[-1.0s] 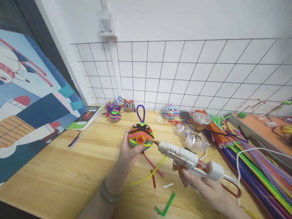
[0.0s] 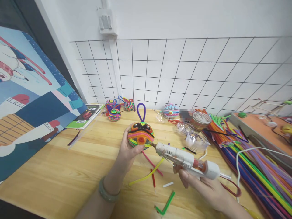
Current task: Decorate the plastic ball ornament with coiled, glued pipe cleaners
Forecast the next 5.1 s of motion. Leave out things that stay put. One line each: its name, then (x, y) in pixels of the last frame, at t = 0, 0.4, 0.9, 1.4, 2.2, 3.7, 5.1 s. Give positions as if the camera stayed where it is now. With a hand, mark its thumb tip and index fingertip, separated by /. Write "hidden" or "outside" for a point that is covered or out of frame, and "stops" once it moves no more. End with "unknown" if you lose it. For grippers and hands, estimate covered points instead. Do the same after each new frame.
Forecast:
multicolored pipe-cleaner ball ornament with purple loop: (141, 136) (141, 136) (141, 136) (141, 137) (143, 138) (158, 151) (160, 152)
white hot glue gun: (180, 158) (180, 156) (181, 156) (200, 149) (161, 143) hidden hidden
left hand: (145, 145)/(137, 125) (144, 145)/(137, 125) (144, 145)/(137, 126) (143, 144)/(137, 127) (144, 146)/(139, 127) (163, 160)/(155, 136) (164, 164)/(158, 137)
right hand: (180, 171)/(187, 185) (181, 170)/(188, 184) (181, 169)/(188, 183) (200, 160)/(189, 167) (165, 151)/(161, 146) (168, 158)/(171, 163) (169, 158)/(174, 163)

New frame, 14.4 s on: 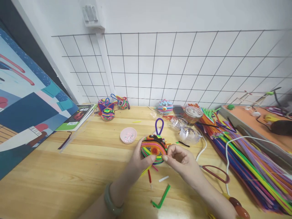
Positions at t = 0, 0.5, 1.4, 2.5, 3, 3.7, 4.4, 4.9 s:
left hand: (156, 155)/(152, 137) (157, 158)/(152, 136) (156, 159)/(149, 135) (156, 157)/(149, 135) (155, 156)/(149, 134) (155, 155)/(151, 137) (156, 153)/(151, 136) (150, 151)/(147, 133)

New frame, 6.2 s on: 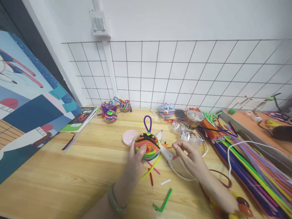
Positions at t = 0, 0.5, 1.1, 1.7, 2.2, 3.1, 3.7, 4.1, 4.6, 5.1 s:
multicolored pipe-cleaner ball ornament with purple loop: (147, 146) (151, 147) (153, 149) (154, 149) (145, 144) (142, 142) (139, 140) (139, 140) (143, 143) (146, 145)
short orange pipe cleaner piece: (170, 147) (170, 147) (170, 147) (170, 147) (170, 147) (170, 147) (170, 147) (171, 147) (173, 147) (157, 147)
left hand: (145, 144)/(139, 134) (143, 141)/(145, 133) (153, 148)/(149, 135) (153, 148)/(149, 135) (137, 138)/(142, 135) (135, 136)/(141, 135) (132, 135)/(137, 133) (133, 135)/(138, 133) (138, 138)/(139, 134) (134, 137)/(143, 136)
right hand: (174, 145)/(175, 152) (170, 154)/(166, 153) (166, 163)/(156, 155) (165, 164)/(158, 157) (188, 142)/(185, 137) (207, 181)/(203, 177) (182, 151)/(180, 156) (171, 152)/(167, 148) (174, 150)/(172, 153) (158, 150)/(152, 147)

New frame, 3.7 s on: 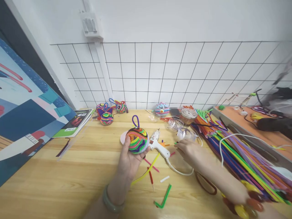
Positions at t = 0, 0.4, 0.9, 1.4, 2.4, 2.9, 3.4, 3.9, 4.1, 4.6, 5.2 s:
multicolored pipe-cleaner ball ornament with purple loop: (137, 141) (137, 140) (141, 143) (144, 144) stops
short orange pipe cleaner piece: (167, 145) (168, 145) (170, 145) (154, 146) (152, 150) (156, 148) (151, 150) (150, 150) (149, 150) (153, 150) (156, 148)
left hand: (130, 136)/(135, 134) (131, 135)/(135, 133) (136, 139)/(137, 135) (132, 138)/(141, 135) (136, 140)/(140, 134) (139, 140)/(142, 136) unknown
right hand: (178, 148)/(177, 153) (169, 150)/(165, 146) (171, 147)/(170, 150) (156, 149)/(150, 146) (157, 154)/(153, 156) (160, 153)/(158, 155) (158, 155)/(152, 154) (156, 157)/(150, 155) (156, 158)/(149, 152) (156, 155)/(152, 151) (161, 154)/(155, 147)

